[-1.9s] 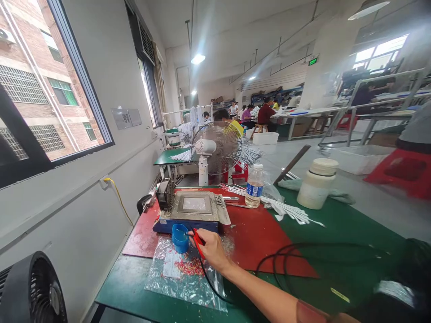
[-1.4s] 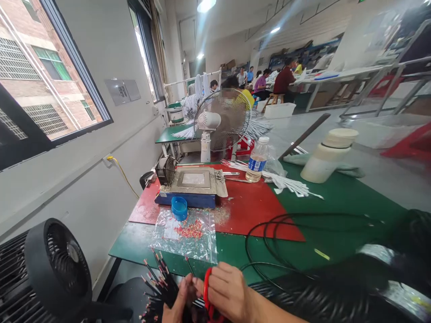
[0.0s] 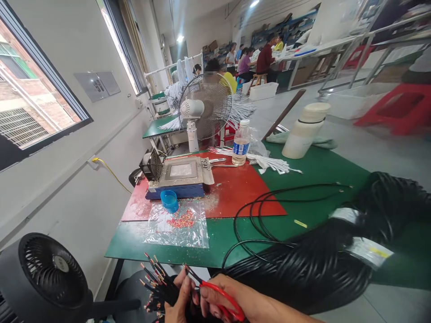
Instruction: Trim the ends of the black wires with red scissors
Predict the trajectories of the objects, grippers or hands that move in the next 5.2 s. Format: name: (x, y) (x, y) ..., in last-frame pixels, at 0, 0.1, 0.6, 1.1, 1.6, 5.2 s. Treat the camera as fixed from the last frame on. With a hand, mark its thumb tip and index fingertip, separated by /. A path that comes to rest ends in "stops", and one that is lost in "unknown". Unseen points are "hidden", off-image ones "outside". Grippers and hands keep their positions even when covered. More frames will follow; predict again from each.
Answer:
left hand: (187, 276)/(188, 268) (187, 276)/(188, 268) (188, 276)/(189, 269) (192, 280)/(192, 273) (196, 281)/(197, 277) unknown
right hand: (201, 289)/(197, 309) (202, 287)/(196, 308) (203, 281)/(207, 316) (205, 274)/(207, 311) (203, 277)/(206, 313) unknown

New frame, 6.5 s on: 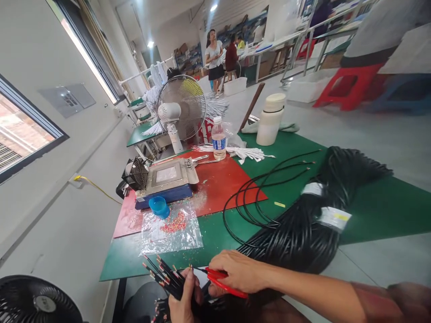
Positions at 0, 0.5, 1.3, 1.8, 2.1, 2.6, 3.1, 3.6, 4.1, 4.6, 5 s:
red scissors: (218, 279) (215, 264) (210, 244) (197, 252) (202, 265) (210, 262) (202, 246) (197, 260) (197, 257) (199, 259) (202, 264)
bundle of black wires: (172, 282) (174, 266) (172, 260) (170, 273) (169, 277) (171, 263) (171, 263) (172, 273) (172, 274) (173, 277) (174, 278)
left hand: (190, 270)/(195, 284) (190, 256)/(192, 266) (188, 252)/(186, 249) (189, 268)/(190, 268) (185, 267)/(189, 271) (186, 255)/(187, 255) (186, 256)/(187, 253) (188, 268)/(191, 266) (188, 268)/(194, 275) (188, 270)/(196, 280) (188, 269)/(196, 279)
right hand: (209, 295)/(227, 287) (205, 275)/(222, 271) (199, 250)/(213, 254) (184, 259)/(196, 268) (189, 278)/(201, 273) (202, 271)/(219, 263) (190, 251)/(203, 258) (184, 265)/(199, 272) (186, 261)/(201, 274) (187, 257)/(200, 277) (188, 265)/(200, 280)

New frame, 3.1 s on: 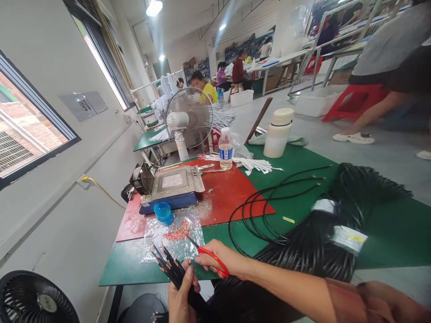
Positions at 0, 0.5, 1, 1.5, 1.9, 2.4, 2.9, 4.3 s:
red scissors: (207, 256) (203, 270) (203, 267) (205, 270) (207, 275) (207, 272) (207, 267) (207, 263)
bundle of black wires: (174, 272) (175, 282) (175, 283) (176, 286) (177, 287) (177, 287) (181, 286) (181, 289)
left hand: (190, 266)/(191, 262) (192, 278)/(194, 276) (192, 279)/(198, 286) (192, 280)/(200, 292) (192, 280)/(200, 291) (194, 281)/(200, 289) (197, 284)/(204, 296) (199, 287)/(206, 302)
right hand: (195, 260)/(209, 269) (189, 274)/(204, 284) (191, 270)/(206, 286) (192, 266)/(205, 288) (193, 274)/(204, 292) (195, 270)/(208, 290) (195, 274)/(209, 284) (197, 279)/(204, 281)

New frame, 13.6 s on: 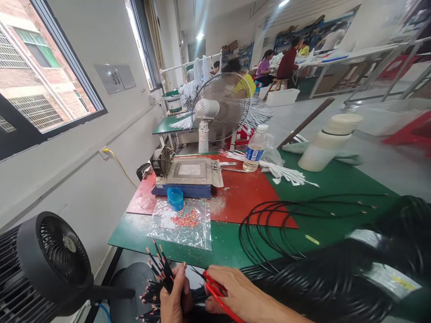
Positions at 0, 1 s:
red scissors: (215, 289) (214, 250)
bundle of black wires: (162, 278) (176, 256)
left hand: (184, 265)/(186, 285) (191, 252)/(191, 249)
right hand: (205, 302)/(218, 293) (199, 250)/(213, 259)

